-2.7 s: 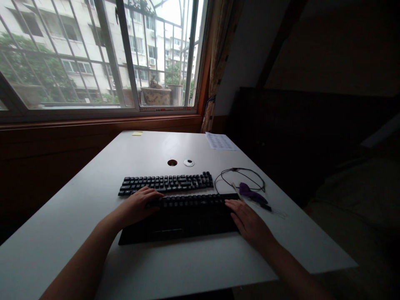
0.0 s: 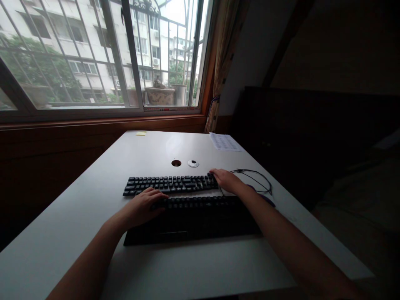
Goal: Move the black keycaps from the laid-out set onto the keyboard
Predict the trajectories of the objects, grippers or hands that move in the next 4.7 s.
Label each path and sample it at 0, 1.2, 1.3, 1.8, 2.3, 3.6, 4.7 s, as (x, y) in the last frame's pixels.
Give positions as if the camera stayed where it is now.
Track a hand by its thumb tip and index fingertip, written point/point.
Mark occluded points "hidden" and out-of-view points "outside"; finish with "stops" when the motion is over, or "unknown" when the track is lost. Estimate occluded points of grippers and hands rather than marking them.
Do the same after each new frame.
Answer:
black keycap: (209, 174) (209, 174) (209, 174) (209, 172) (209, 172) (240, 199) (242, 200)
right hand: (213, 175)/(209, 173) (211, 170)/(207, 170) (210, 171)/(206, 170) (209, 172)/(206, 170) (209, 173)/(206, 170) (244, 202)/(242, 200) (245, 207)/(242, 204)

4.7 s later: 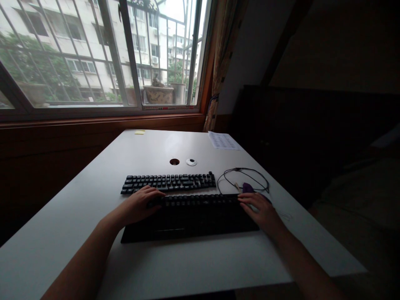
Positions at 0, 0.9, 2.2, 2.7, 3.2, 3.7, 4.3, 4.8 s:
left hand: (159, 206)/(166, 197) (116, 180)/(116, 186) (107, 183)/(108, 188) stops
right hand: (242, 205)/(239, 202) (244, 214)/(239, 201) (246, 219)/(243, 203) (245, 219)/(243, 202) (248, 218)/(246, 201) (246, 219)/(244, 202) (248, 218)/(245, 202) (227, 181)/(222, 178)

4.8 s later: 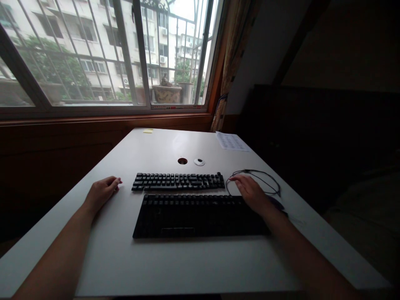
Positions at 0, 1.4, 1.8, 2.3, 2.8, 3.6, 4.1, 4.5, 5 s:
black keycap: (219, 173) (219, 173) (217, 170) (226, 167) (254, 199) (254, 200) (253, 201) (253, 201) hidden
right hand: (238, 183)/(232, 180) (220, 168)/(220, 170) (216, 168)/(216, 166) (228, 168)/(227, 168) (257, 203)/(254, 200) (258, 206)/(253, 202) (257, 208)/(253, 206) (258, 209)/(254, 206) (260, 215)/(253, 205)

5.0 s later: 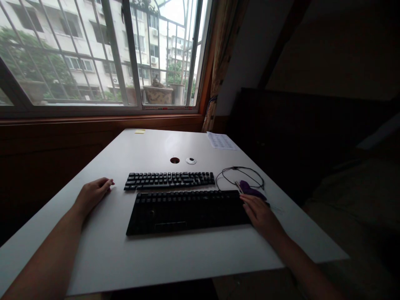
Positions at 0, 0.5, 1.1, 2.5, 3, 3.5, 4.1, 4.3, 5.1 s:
black keycap: (131, 174) (131, 174) (131, 174) (127, 173) (96, 190) (137, 203) (138, 202) (137, 202) hidden
left hand: (113, 182)/(112, 185) (113, 182)/(113, 185) (112, 181)/(113, 184) (128, 172)/(128, 173) (96, 192)/(97, 191) (136, 207)/(139, 206) (134, 208)/(141, 204) (135, 209)/(139, 204) (135, 208)/(136, 198)
right hand: (245, 206)/(240, 198) (248, 210)/(245, 196) (247, 210)/(244, 196) (249, 210)/(249, 196) stops

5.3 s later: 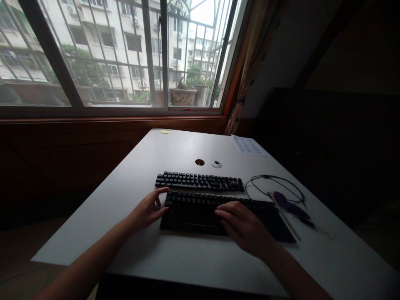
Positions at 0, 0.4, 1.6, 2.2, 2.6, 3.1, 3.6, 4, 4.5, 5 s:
left hand: (166, 207)/(168, 190) (161, 205)/(167, 192) (158, 205)/(166, 192) (158, 205)/(166, 193) (159, 204)/(167, 193) (159, 205)/(167, 193) (159, 204)/(167, 193) (159, 204)/(167, 193) (157, 205)/(166, 193) (161, 171)/(161, 172)
right hand: (227, 222)/(215, 213) (175, 239)/(166, 216) (177, 238)/(167, 217) (178, 238)/(168, 215) (178, 235)/(170, 211) (178, 235)/(170, 212) (178, 230)/(171, 212) (178, 230)/(170, 210) (180, 229)/(172, 213) (190, 213)/(185, 210)

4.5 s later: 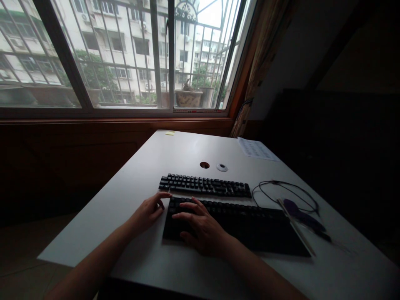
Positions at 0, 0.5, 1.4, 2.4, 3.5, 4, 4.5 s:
black keycap: (170, 175) (170, 175) (169, 172) (179, 208) stops
left hand: (161, 208)/(170, 196) (165, 174)/(165, 174) (169, 171)/(169, 171) (177, 213)/(178, 209) stops
right hand: (183, 235)/(176, 218) (194, 220)/(189, 216) (209, 204)/(204, 197) (208, 204)/(203, 199) (201, 211)/(194, 207) (199, 213)/(193, 209) (199, 214)/(192, 211)

